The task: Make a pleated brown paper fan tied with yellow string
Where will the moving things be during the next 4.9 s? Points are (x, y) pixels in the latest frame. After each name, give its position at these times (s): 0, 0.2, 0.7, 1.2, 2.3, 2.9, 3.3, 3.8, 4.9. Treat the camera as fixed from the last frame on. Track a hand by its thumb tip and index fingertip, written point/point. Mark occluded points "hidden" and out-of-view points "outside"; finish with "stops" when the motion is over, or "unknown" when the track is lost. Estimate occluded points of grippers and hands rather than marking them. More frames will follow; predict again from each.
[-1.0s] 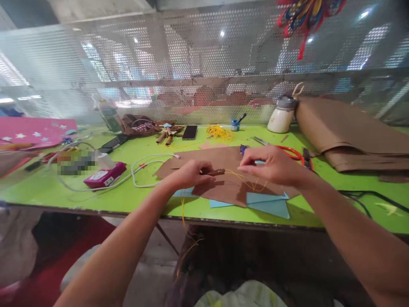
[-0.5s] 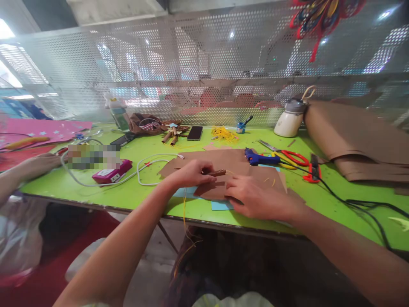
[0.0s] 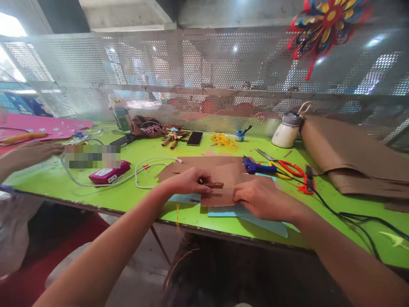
pleated brown paper fan tied with yellow string: (211, 184) (210, 189) (208, 193) (207, 193) (208, 196) stops
brown paper handle sheet: (225, 183) (225, 186) (225, 185) (225, 183) (214, 185) stops
blue hot glue gun: (257, 167) (257, 167) (257, 167) (257, 167) (254, 164) (272, 139) (238, 194) (237, 198) (238, 215)
left hand: (211, 192)/(208, 189) (207, 196)/(205, 192) (207, 198)/(209, 196) (206, 193)/(207, 195) (206, 197)/(205, 198) stops
right hand: (244, 199)/(238, 206) (243, 200)/(245, 207) (243, 202)/(247, 209) (242, 205)/(242, 210) (262, 171)/(256, 167) (274, 150)/(270, 149) (245, 207)/(244, 208) (244, 208)/(239, 206) (252, 224)/(235, 210)

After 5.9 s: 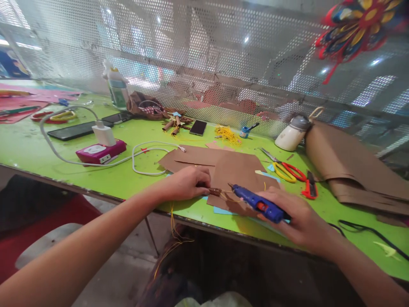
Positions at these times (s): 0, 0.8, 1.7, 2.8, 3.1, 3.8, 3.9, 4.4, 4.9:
pleated brown paper fan tied with yellow string: (213, 191) (212, 190) (212, 191) (211, 190) (211, 191) (212, 191) (212, 191) (202, 187) hidden
brown paper handle sheet: (236, 177) (236, 177) (236, 177) (236, 177) (235, 186) (238, 184) (238, 184) (233, 180) (234, 178)
blue hot glue gun: (261, 204) (272, 161) (268, 163) stops
right hand: (268, 216)/(255, 200) (268, 166)/(270, 159) (245, 212)/(241, 182) (245, 219)/(236, 209) (245, 214)/(235, 213) (238, 212)/(237, 215) (240, 211)/(237, 215) (235, 191)/(237, 199) (234, 189)/(235, 195)

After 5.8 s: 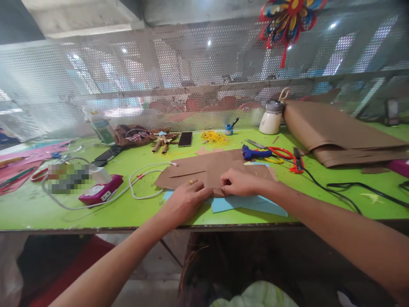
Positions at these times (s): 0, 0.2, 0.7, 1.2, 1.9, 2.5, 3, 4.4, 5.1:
left hand: (206, 196)/(211, 194) (206, 195)/(211, 193) (207, 195)/(212, 194) (208, 194)/(212, 194) (207, 193)/(211, 194) (208, 194)/(211, 194) (209, 192)/(208, 194) (214, 192)/(214, 192) (214, 191)/(214, 191)
right hand: (227, 189)/(229, 192) (227, 188)/(229, 192) (241, 188)/(233, 188) (226, 190)/(215, 186) (231, 188)/(221, 183) (222, 192)/(223, 196) (222, 191)/(219, 195) (235, 185)/(229, 184) (220, 193)/(223, 191)

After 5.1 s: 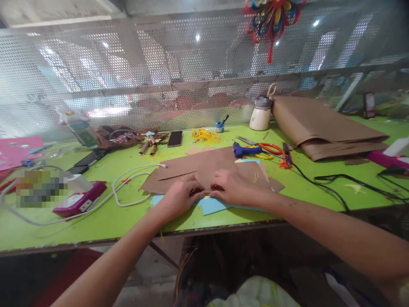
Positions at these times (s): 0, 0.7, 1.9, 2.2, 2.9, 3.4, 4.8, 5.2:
pleated brown paper fan tied with yellow string: hidden (190, 174) (179, 177) (194, 196) hidden hidden hidden hidden
left hand: (204, 193)/(204, 193) (203, 193)/(204, 193) (203, 193)/(206, 189) (199, 194)/(200, 194) (198, 188)/(200, 191) (198, 186)/(200, 185) (199, 184)/(198, 187) (199, 180)/(198, 184)
right hand: (210, 194)/(214, 192) (232, 187)/(231, 189) (226, 189)/(223, 192) (226, 188)/(222, 193) (226, 184)/(225, 187) (226, 185)/(225, 187) (227, 180)/(226, 182) (228, 177)/(226, 179)

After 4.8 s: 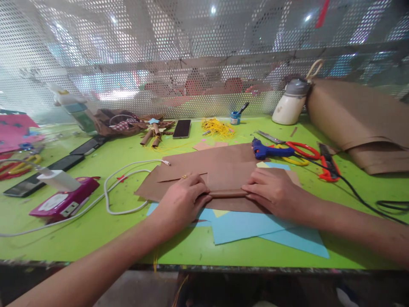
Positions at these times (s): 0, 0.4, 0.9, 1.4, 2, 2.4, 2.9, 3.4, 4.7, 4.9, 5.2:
left hand: (210, 196)/(209, 197) (210, 190)/(208, 193) (208, 186)/(208, 191) (211, 191)/(213, 182) (210, 188)/(208, 189) (207, 201)/(204, 204) (205, 199)/(204, 201) (204, 190)/(203, 196) (207, 192)/(200, 198) (209, 191)/(201, 200) (205, 192)/(206, 192)
right hand: (249, 194)/(246, 195) (250, 190)/(245, 190) (250, 186)/(250, 191) (249, 184)/(251, 190) (249, 188)/(249, 189) (248, 196)/(248, 199) (247, 194)/(249, 198) (246, 185)/(244, 190) (246, 187)/(241, 186) (248, 188)/(245, 191) (244, 183)/(245, 188)

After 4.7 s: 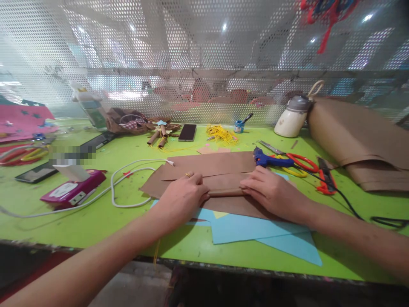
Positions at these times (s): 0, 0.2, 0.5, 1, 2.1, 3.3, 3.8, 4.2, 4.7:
pleated brown paper fan tied with yellow string: hidden hidden hidden hidden hidden (150, 167) (147, 170) (159, 161) (153, 161)
brown paper handle sheet: (224, 186) (225, 185) (226, 185) (225, 182) (220, 177) (212, 193) (219, 208) (223, 210) (230, 230)
left hand: (209, 193)/(201, 198) (211, 192)/(202, 200) (207, 193)/(207, 193) (209, 189)/(208, 192) (207, 179)/(207, 184) (204, 191)/(207, 186) (201, 199)/(208, 190) (208, 199)/(211, 187) (197, 202)/(204, 195)
right hand: (247, 191)/(242, 190) (248, 191)/(245, 195) (245, 187)/(245, 192) (244, 183)/(243, 188) (234, 180)/(235, 183) (230, 208)/(212, 186) (242, 208)/(233, 224) (237, 213)/(237, 230) (238, 230)/(222, 251)

